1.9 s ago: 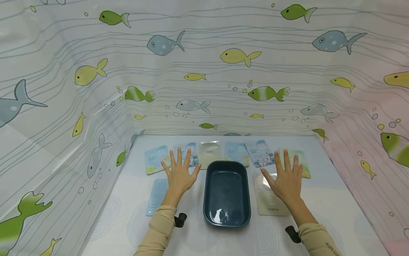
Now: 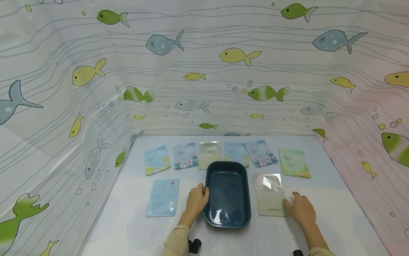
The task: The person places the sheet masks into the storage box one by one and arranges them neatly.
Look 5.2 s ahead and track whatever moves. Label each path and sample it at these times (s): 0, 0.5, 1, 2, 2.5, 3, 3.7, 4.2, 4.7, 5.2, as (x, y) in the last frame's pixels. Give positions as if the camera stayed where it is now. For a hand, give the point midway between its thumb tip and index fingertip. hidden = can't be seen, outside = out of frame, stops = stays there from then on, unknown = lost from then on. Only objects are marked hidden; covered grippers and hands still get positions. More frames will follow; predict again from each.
silver-beige sheet mask packet: (270, 195) (270, 195) (270, 192) (264, 174) (246, 179) (230, 186) (224, 192) stops
right hand: (287, 199) (285, 209) (283, 208) (279, 190) (260, 193) (241, 198) (234, 203) (232, 206) stops

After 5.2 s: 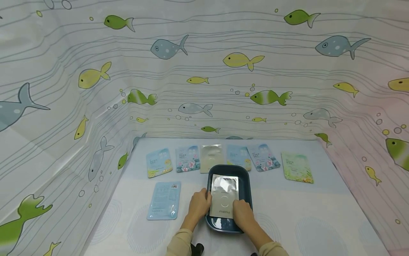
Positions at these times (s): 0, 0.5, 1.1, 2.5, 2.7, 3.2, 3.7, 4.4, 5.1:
green sheet mask packet: (297, 168) (297, 168) (297, 168) (297, 168) (296, 166) (294, 166) (294, 170) (292, 180) (289, 181)
right hand: (231, 211) (235, 197) (280, 182) (307, 182) (309, 182) (306, 184) (302, 190) (296, 199) (298, 195)

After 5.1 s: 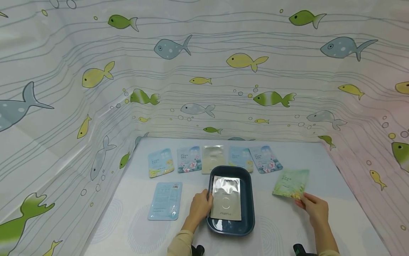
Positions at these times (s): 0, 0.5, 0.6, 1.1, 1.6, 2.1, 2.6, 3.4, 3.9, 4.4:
green sheet mask packet: (291, 183) (282, 177) (280, 176) (268, 183) (246, 178) (231, 182) (223, 192) (230, 195) stops
right hand: (300, 197) (290, 186) (287, 184) (275, 179) (253, 175) (232, 181) (227, 188) (238, 198) (236, 202) (235, 205)

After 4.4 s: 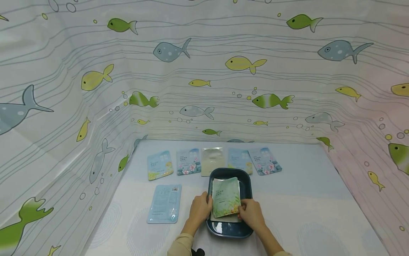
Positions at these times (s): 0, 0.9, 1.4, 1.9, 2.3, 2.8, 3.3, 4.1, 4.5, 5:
right hand: (235, 207) (236, 213) (233, 215) (233, 214) (233, 214) (235, 200) (262, 182) (283, 174) (283, 173) (277, 171)

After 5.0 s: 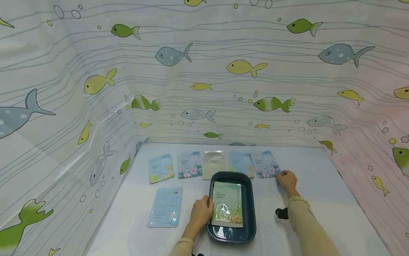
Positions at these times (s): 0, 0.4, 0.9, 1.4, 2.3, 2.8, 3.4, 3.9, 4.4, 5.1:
blue sheet mask packet with pink flowers: (266, 164) (265, 164) (266, 166) (267, 171) (270, 182) (270, 178) (266, 172) (256, 176) (242, 187) (232, 196)
right hand: (279, 174) (277, 175) (276, 181) (276, 187) (281, 200) (284, 195) (280, 190) (271, 194) (256, 203) (244, 211)

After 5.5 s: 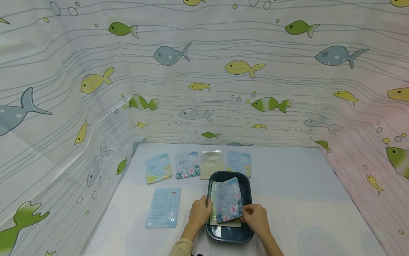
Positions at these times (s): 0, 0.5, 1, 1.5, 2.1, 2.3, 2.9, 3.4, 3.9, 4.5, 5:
right hand: (239, 212) (234, 219) (233, 220) (234, 219) (234, 219) (233, 220) (242, 188) (253, 180) (249, 179) (246, 178) (247, 176)

